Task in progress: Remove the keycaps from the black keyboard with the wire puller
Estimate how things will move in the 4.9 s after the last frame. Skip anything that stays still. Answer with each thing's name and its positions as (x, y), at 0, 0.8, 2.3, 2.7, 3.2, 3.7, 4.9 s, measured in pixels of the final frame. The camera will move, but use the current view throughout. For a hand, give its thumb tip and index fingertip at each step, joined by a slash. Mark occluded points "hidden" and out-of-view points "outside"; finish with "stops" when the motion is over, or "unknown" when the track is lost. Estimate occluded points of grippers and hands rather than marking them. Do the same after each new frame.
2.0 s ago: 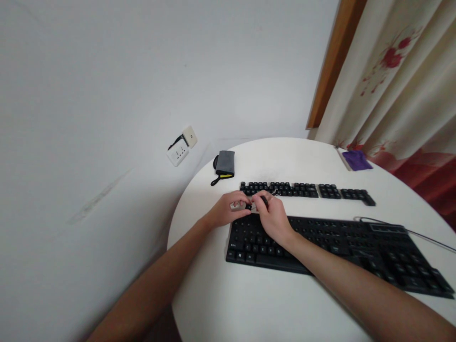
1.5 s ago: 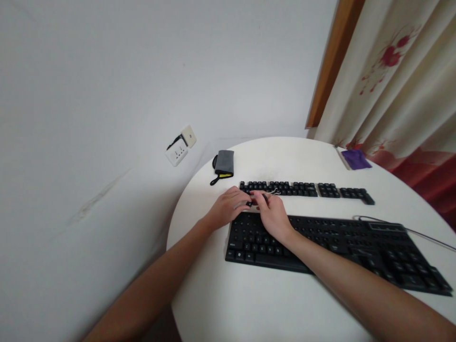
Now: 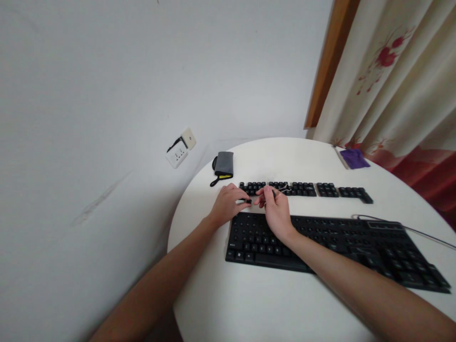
wire keycap puller: (271, 192) (273, 192) (274, 191) (274, 191) (262, 197) (256, 217) (295, 191)
black keycap: hidden hidden hidden hidden hidden (250, 236) (276, 202)
left hand: (251, 204)/(249, 201) (250, 201)/(249, 186) (242, 201)/(232, 179) (245, 202)/(234, 178) (239, 193)/(240, 195) (256, 199)/(258, 200) (273, 211)/(277, 201)
right hand: (266, 184)/(257, 196) (267, 184)/(257, 195) (270, 183)/(261, 194) (270, 182)/(261, 195) (256, 191)/(255, 202) (244, 223)/(248, 231) (284, 188)/(282, 200)

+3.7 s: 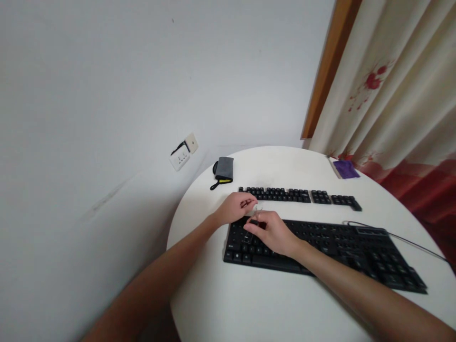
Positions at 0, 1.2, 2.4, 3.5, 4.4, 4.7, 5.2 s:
wire keycap puller: (254, 219) (292, 196) (290, 196) (291, 197) (290, 198) (290, 198) (281, 204)
black keycap: (249, 237) (274, 205) (259, 199) (253, 202) stops
left hand: (255, 203)/(257, 204) (271, 215)/(274, 206) (261, 206)/(262, 199) (254, 206)/(258, 189) (252, 204)/(256, 186) (252, 204)/(256, 185) (240, 181)/(244, 179)
right hand: (243, 225)/(247, 232) (281, 192)/(279, 204) (284, 191)/(279, 202) (284, 192)/(279, 204) (283, 194)/(278, 205) (282, 194)/(278, 206) (279, 201)/(273, 211)

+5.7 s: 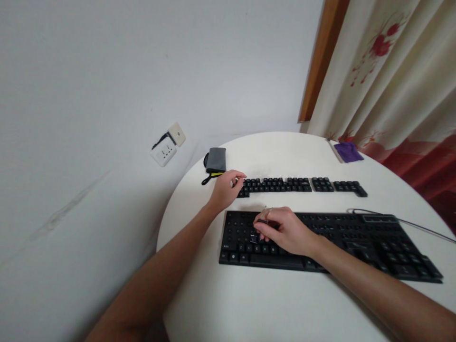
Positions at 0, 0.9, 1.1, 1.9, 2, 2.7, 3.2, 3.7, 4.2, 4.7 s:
wire keycap puller: (262, 222) (264, 210) (277, 194) (280, 190) stops
black keycap: (254, 238) (254, 238) (261, 207) (267, 204) (268, 205) (254, 199) (252, 197) (254, 199) (252, 196) (252, 193)
left hand: (241, 179)/(246, 179) (250, 185)/(255, 185) (256, 191)/(261, 189) (269, 210)/(273, 203) (269, 210)/(274, 205) (256, 202)/(255, 198) (255, 201)/(253, 195) (256, 203)/(258, 200) (255, 199)/(260, 179) (254, 197)/(257, 176)
right hand: (256, 226)/(257, 235) (255, 213)/(259, 227) (268, 195)/(268, 207) (273, 190)/(272, 202) stops

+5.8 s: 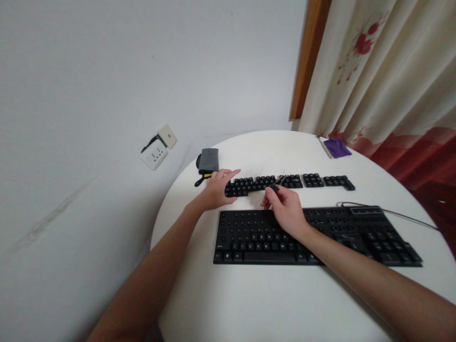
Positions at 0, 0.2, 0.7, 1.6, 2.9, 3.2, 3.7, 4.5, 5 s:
wire keycap puller: (273, 188) (273, 188) (273, 189) (272, 189) (260, 196) (257, 199) (264, 192) (253, 216) (272, 186)
black keycap: hidden hidden hidden hidden (252, 238) (252, 238) (252, 238) (252, 238) (258, 196)
left hand: (235, 198)/(240, 171) (236, 196)/(241, 171) (227, 199)/(231, 167) (227, 199)/(231, 167) (226, 199)/(230, 168) (226, 199)/(230, 168) (236, 191)/(243, 176) (246, 196)/(252, 194) (254, 199)/(257, 192)
right hand: (266, 187)/(264, 203) (266, 188)/(264, 203) (266, 188)/(264, 204) (265, 189)/(263, 204) (258, 196)/(256, 206) (256, 199)/(256, 208) (262, 195)/(260, 204) (254, 222)/(264, 232) (268, 188)/(266, 199)

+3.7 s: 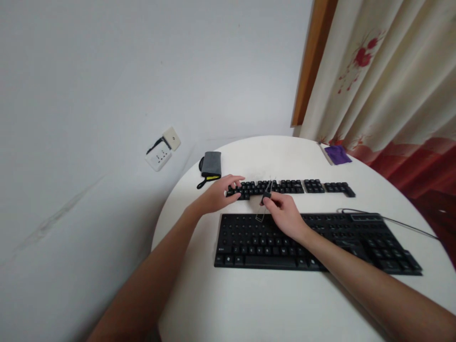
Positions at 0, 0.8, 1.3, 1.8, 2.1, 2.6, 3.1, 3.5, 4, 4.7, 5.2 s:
wire keycap puller: (266, 197) (255, 220) (274, 190) (271, 192) (271, 191) (277, 188) stops
black keycap: (254, 241) (254, 241) (260, 200) (258, 203) (259, 203) (257, 200) (253, 199) (252, 201) (251, 197) (251, 197) hidden
left hand: (239, 195)/(245, 180) (248, 200)/(254, 198) (256, 203)/(259, 196) (256, 206)/(262, 196) (259, 206)/(265, 203) (259, 203)/(259, 199) (254, 202)/(255, 198) (256, 205)/(257, 201) (252, 201)/(255, 185) (251, 200)/(253, 185) (254, 199)/(260, 191)
right hand: (264, 199)/(262, 208) (255, 226)/(266, 236) (270, 192)/(268, 203) (265, 195)/(263, 202) (265, 193)/(265, 204) (272, 188)/(267, 198) (273, 188)/(267, 196) (272, 189)/(268, 198) stops

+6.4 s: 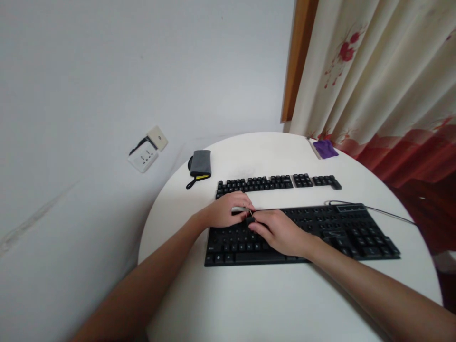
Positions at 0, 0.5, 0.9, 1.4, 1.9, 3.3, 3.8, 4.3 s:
wire keycap puller: (250, 219) (255, 211) (271, 195) (271, 194) (271, 193) (293, 182) (290, 185) (289, 186)
black keycap: (249, 237) (253, 233) (260, 210) (260, 212) (262, 213) (249, 196) stops
left hand: (250, 214)/(256, 214) (248, 212)/(252, 215) (254, 205)/(258, 202) (261, 216)/(264, 211) (261, 217)/(267, 211) (253, 199)/(251, 198) (251, 197)/(252, 184) (250, 197)/(251, 182)
right hand: (251, 225)/(259, 235) (254, 216)/(257, 228) (268, 198)/(265, 208) (267, 196)/(264, 206) (267, 195)/(266, 206) (290, 181)/(283, 193) (286, 184)/(281, 197) (285, 185)/(280, 198)

